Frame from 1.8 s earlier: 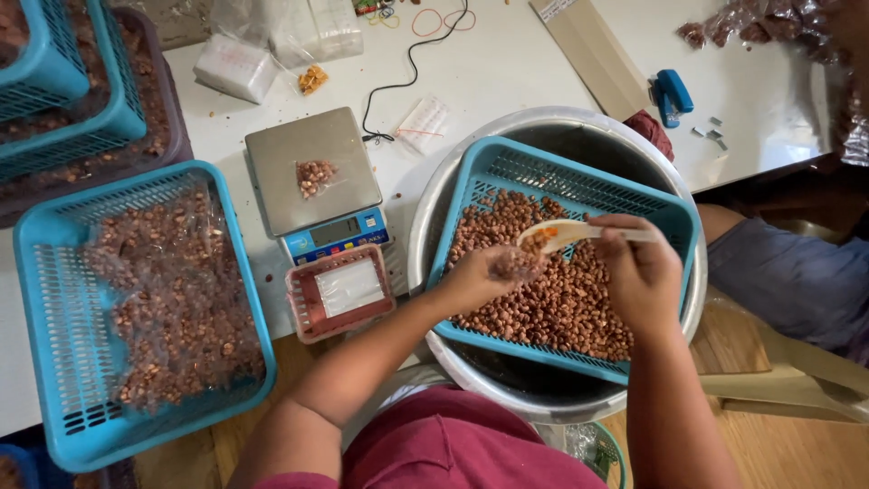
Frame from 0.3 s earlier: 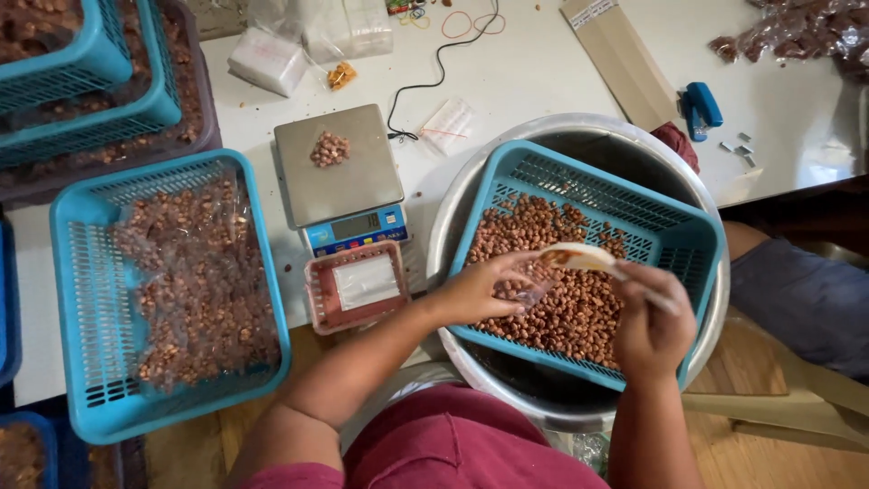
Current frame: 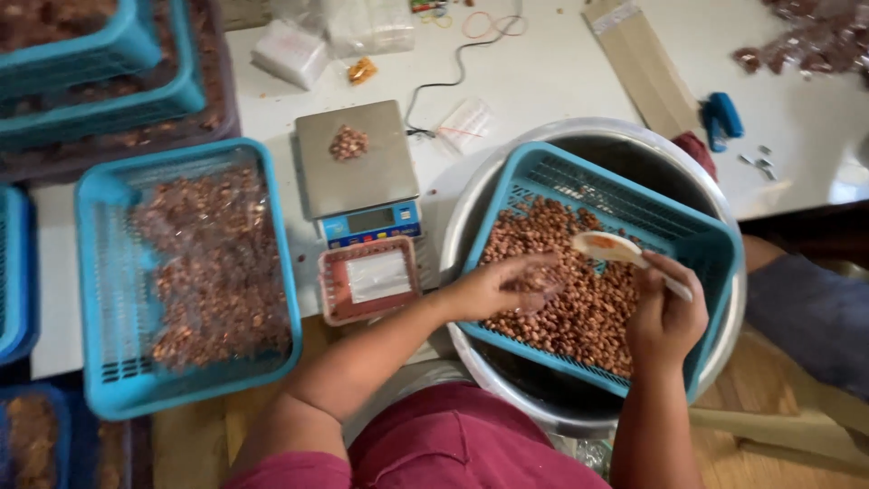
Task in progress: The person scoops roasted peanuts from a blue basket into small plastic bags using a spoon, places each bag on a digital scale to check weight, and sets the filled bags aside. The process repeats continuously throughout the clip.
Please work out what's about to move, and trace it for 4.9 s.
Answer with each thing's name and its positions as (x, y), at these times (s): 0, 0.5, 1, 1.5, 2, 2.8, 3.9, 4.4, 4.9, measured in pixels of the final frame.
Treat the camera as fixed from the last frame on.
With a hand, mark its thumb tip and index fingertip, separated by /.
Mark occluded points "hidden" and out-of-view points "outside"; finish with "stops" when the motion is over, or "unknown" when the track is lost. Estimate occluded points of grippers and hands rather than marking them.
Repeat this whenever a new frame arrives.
cream plastic spoon with orange flower: (630, 257) (608, 284) (631, 278) (635, 270) (620, 275) (685, 311) (613, 284) (630, 265) (614, 276)
small clear bag of peanuts: (535, 283) (346, 163) (349, 168) (349, 168) (344, 166) (238, 212) hidden hidden hidden
small clear bag of peanuts: (348, 143) (348, 143) (477, 220) (534, 291) (350, 155) (237, 200) hidden hidden hidden
small clear bag of peanuts: hidden hidden hidden hidden hidden hidden (448, 245) (546, 289) (523, 253)
left hand: (538, 308)/(554, 267) (381, 175)/(368, 141) (487, 216)/(486, 210) (534, 298)/(549, 285) (371, 170)/(369, 149) (260, 214)/(243, 187) (449, 244)/(473, 245) (552, 307)/(555, 290) (530, 245)/(546, 252)
right hand: (656, 268)/(648, 256) (632, 281)/(619, 276) (664, 279)/(651, 272) (670, 278)/(662, 269) (653, 280)/(643, 272) (716, 317)/(710, 309) (638, 283)/(625, 278) (661, 272)/(649, 281) (634, 282)/(619, 284)

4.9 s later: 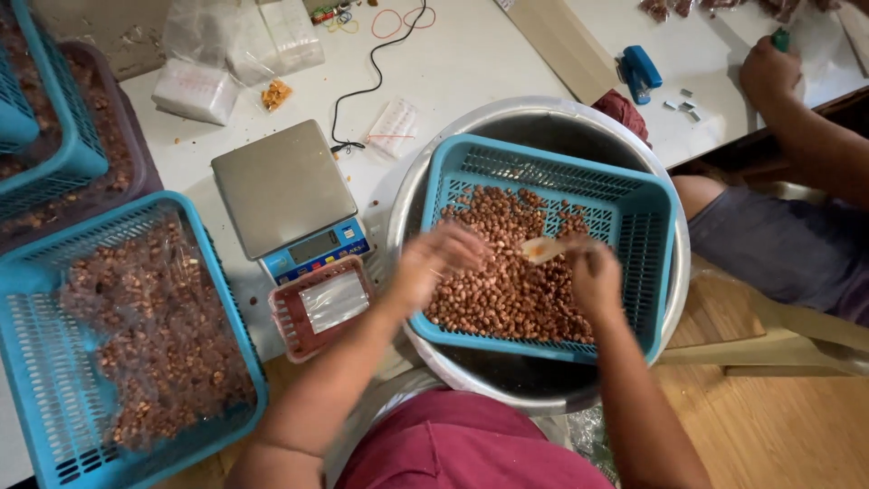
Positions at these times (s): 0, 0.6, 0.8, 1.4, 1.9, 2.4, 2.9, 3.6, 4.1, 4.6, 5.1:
cream plastic spoon with orange flower: (559, 249) (544, 255) (544, 248) (547, 242) (530, 251) (581, 246) (576, 244) (616, 250) (548, 267) (543, 251) (526, 247)
small clear bag of peanuts: (455, 251) (276, 200) (276, 200) (276, 200) (276, 200) (276, 200) (289, 217) (106, 300) hidden hidden hidden
small clear bag of peanuts: hidden hidden hidden (447, 262) (493, 267) (352, 178) (263, 168) stops
small clear bag of peanuts: hidden hidden hidden hidden hidden hidden hidden hidden hidden (367, 264) (484, 275)
left hand: (461, 240)/(479, 244) (351, 273)/(348, 267) (334, 298)/(329, 292) (461, 276)/(458, 271) (501, 294)/(496, 269) (360, 177)/(362, 180) (296, 211)/(297, 206) (151, 298)/(96, 292) (319, 282)/(325, 274) (369, 253)/(390, 249) (500, 294)/(490, 270)
right hand: (579, 251)/(566, 255) (563, 244)/(554, 248) (565, 239)/(554, 239) (572, 230)/(560, 230) (550, 250)/(532, 259) (613, 246)/(600, 240) (607, 242)/(599, 237) (640, 250)/(638, 244) (549, 261)/(545, 268) (565, 242)/(552, 242) (550, 252)/(531, 253)

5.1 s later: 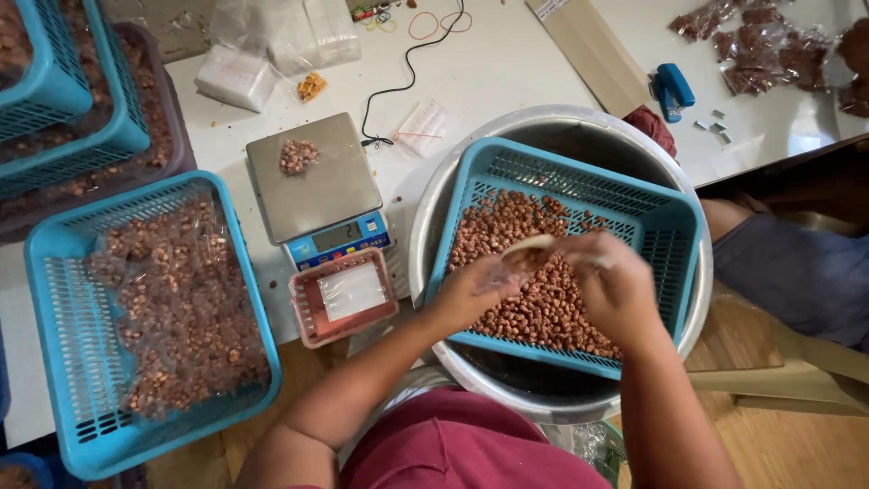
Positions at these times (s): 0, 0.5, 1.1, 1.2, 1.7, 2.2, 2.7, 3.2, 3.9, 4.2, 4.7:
cream plastic spoon with orange flower: (551, 247) (582, 235) (564, 263) (568, 266) (583, 267) (590, 271) (576, 279) (572, 270) (592, 261) (591, 258) (606, 271)
small clear bag of peanuts: (299, 155) (299, 155) (299, 155) (305, 150) (483, 271) (492, 281) (473, 283) (300, 192) (309, 203) (309, 203) (298, 186)
small clear bag of peanuts: (505, 273) (492, 264) (289, 182) (290, 182) (294, 183) (294, 183) (294, 183) (294, 183) (487, 285) (502, 294) (301, 166)
left hand: (519, 294)/(511, 270) (495, 252)/(509, 249) (335, 184)/(299, 147) (340, 169)/(303, 139) (484, 258)/(481, 254) (495, 270)/(499, 250) (474, 257)/(496, 264) (348, 204)/(343, 197) (498, 313)/(512, 269) (513, 325)/(523, 270) (317, 158)/(319, 154)
right hand: (574, 254)/(555, 253) (610, 240)/(599, 233) (590, 262)/(579, 261) (594, 266)/(583, 263) (608, 268)/(597, 261) (614, 270)/(604, 265) (600, 271)/(591, 284) (594, 265)/(584, 261) (617, 259)/(606, 255) (620, 257)/(609, 252) (641, 268)/(628, 265)

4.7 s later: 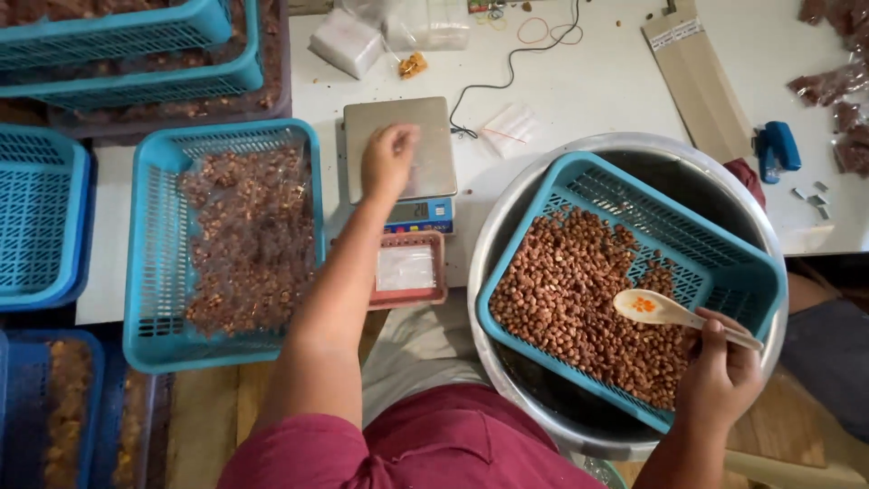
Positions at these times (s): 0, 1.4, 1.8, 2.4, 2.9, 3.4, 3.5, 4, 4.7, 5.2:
cream plastic spoon with orange flower: (676, 315) (685, 332) (672, 324) (669, 313) (638, 350) (634, 310) (637, 304) (613, 301) (695, 275) (620, 299)
small clear bag of peanuts: (390, 156) (519, 267) (386, 150) (246, 250) hidden hidden hidden hidden hidden hidden
small clear bag of peanuts: (399, 139) (387, 140) (381, 148) (241, 257) hidden hidden hidden hidden hidden hidden
small clear bag of peanuts: hidden hidden hidden hidden hidden (425, 236) (475, 254) (564, 294) (601, 291) (409, 160)
left hand: (413, 135)/(414, 131) (513, 242)/(544, 267) (406, 166)/(413, 145) (247, 228)/(273, 209) (402, 279)/(409, 269) (420, 225)/(435, 234) (469, 239)/(489, 262) (557, 305)/(555, 292) (591, 317)/(601, 283) (415, 168)/(415, 150)
right hand: (717, 322)/(701, 315) (723, 336)/(711, 329) (707, 329)/(696, 323) (702, 314)/(691, 308) (657, 351)/(650, 342) (664, 307)/(652, 310) (665, 302)/(656, 303) (626, 296)/(615, 306) (718, 302)/(700, 295) (626, 292)/(614, 306)

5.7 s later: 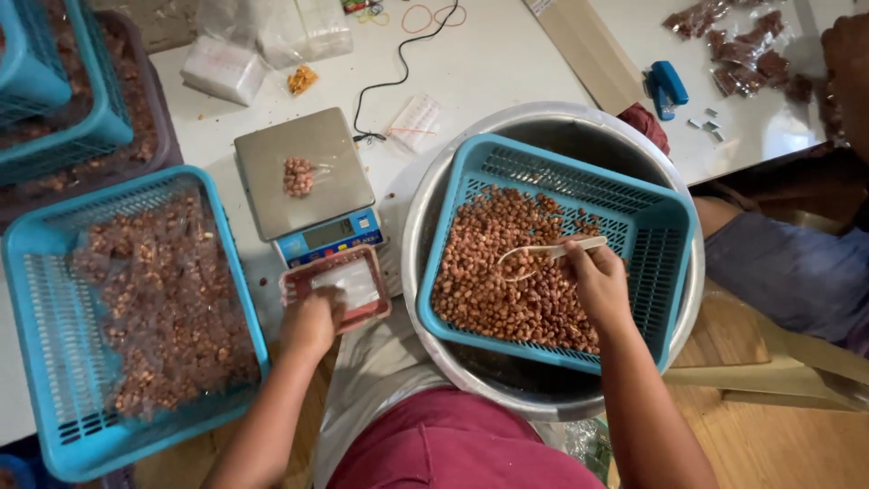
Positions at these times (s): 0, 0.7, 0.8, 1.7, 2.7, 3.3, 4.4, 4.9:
cream plastic spoon with orange flower: (550, 253) (561, 257) (562, 257) (576, 245) (580, 258) (589, 258) (589, 271) (608, 277)
small clear bag of peanuts: (299, 175) (299, 175) (299, 175) (299, 175) (325, 186) (494, 291) (275, 188) (275, 188)
small clear bag of peanuts: hidden (347, 249) (397, 256) (511, 273) (279, 155) (279, 155) (466, 263) (491, 289)
left hand: (344, 311)/(339, 302) (360, 245)/(364, 226) (391, 250)/(408, 224) (523, 293)/(528, 262) (316, 172)/(314, 165) (498, 317)/(508, 263) (450, 249)/(453, 252) (489, 274)/(499, 268)
right hand: (570, 243)/(559, 243) (583, 248)/(570, 246) (584, 248)/(572, 245) (600, 260)/(580, 261) (606, 254)/(591, 248) (620, 257)/(607, 249) (615, 268)/(605, 264) (636, 275)/(623, 270)

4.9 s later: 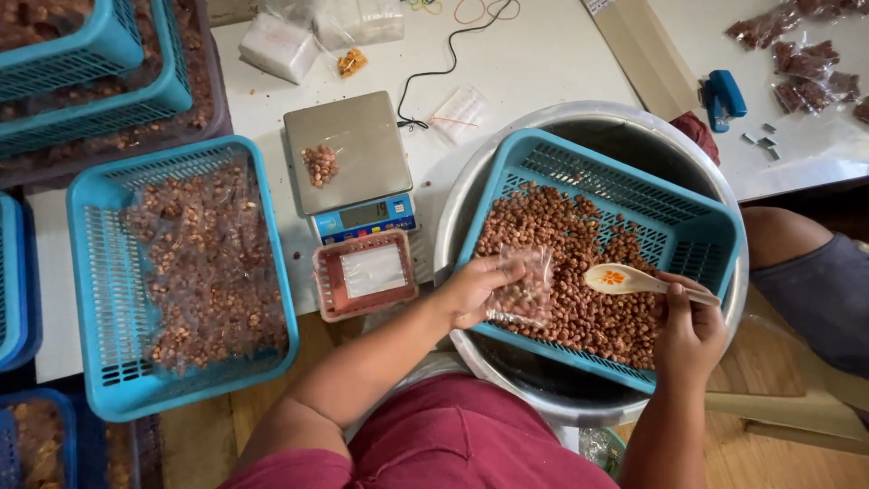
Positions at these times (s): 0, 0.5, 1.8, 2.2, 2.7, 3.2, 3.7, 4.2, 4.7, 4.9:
cream plastic spoon with orange flower: (645, 284) (642, 285) (613, 259) (590, 199) (557, 253) (597, 247) (596, 264) (629, 270) (616, 273) (604, 265)
small clear bag of peanuts: (320, 163) (320, 163) (191, 289) hidden hidden hidden hidden hidden hidden hidden
small clear bag of peanuts: (521, 285) (521, 294) (331, 135) (331, 135) (331, 135) (331, 135) (331, 135) (331, 135) (339, 168) (251, 235)
small clear bag of peanuts: hidden hidden hidden hidden hidden (506, 276) (545, 276) (407, 210) (364, 180) (364, 180)
left hand: (521, 269)/(532, 265) (514, 256)/(535, 265) (240, 276)/(210, 251) (368, 295)/(370, 271) (369, 282)/(381, 265) (512, 296)/(509, 283) (551, 301)/(547, 273) (413, 203)/(418, 202) (351, 168)/(324, 151) (236, 232)/(243, 219)
right hand: (676, 284)/(662, 279) (673, 285)/(661, 279) (642, 254)/(631, 252) (606, 204)/(603, 193) (566, 248)/(558, 241) (621, 236)/(609, 240) (610, 274)/(596, 268) (655, 275)/(648, 268) (643, 279)/(639, 268) (632, 264)/(627, 258)

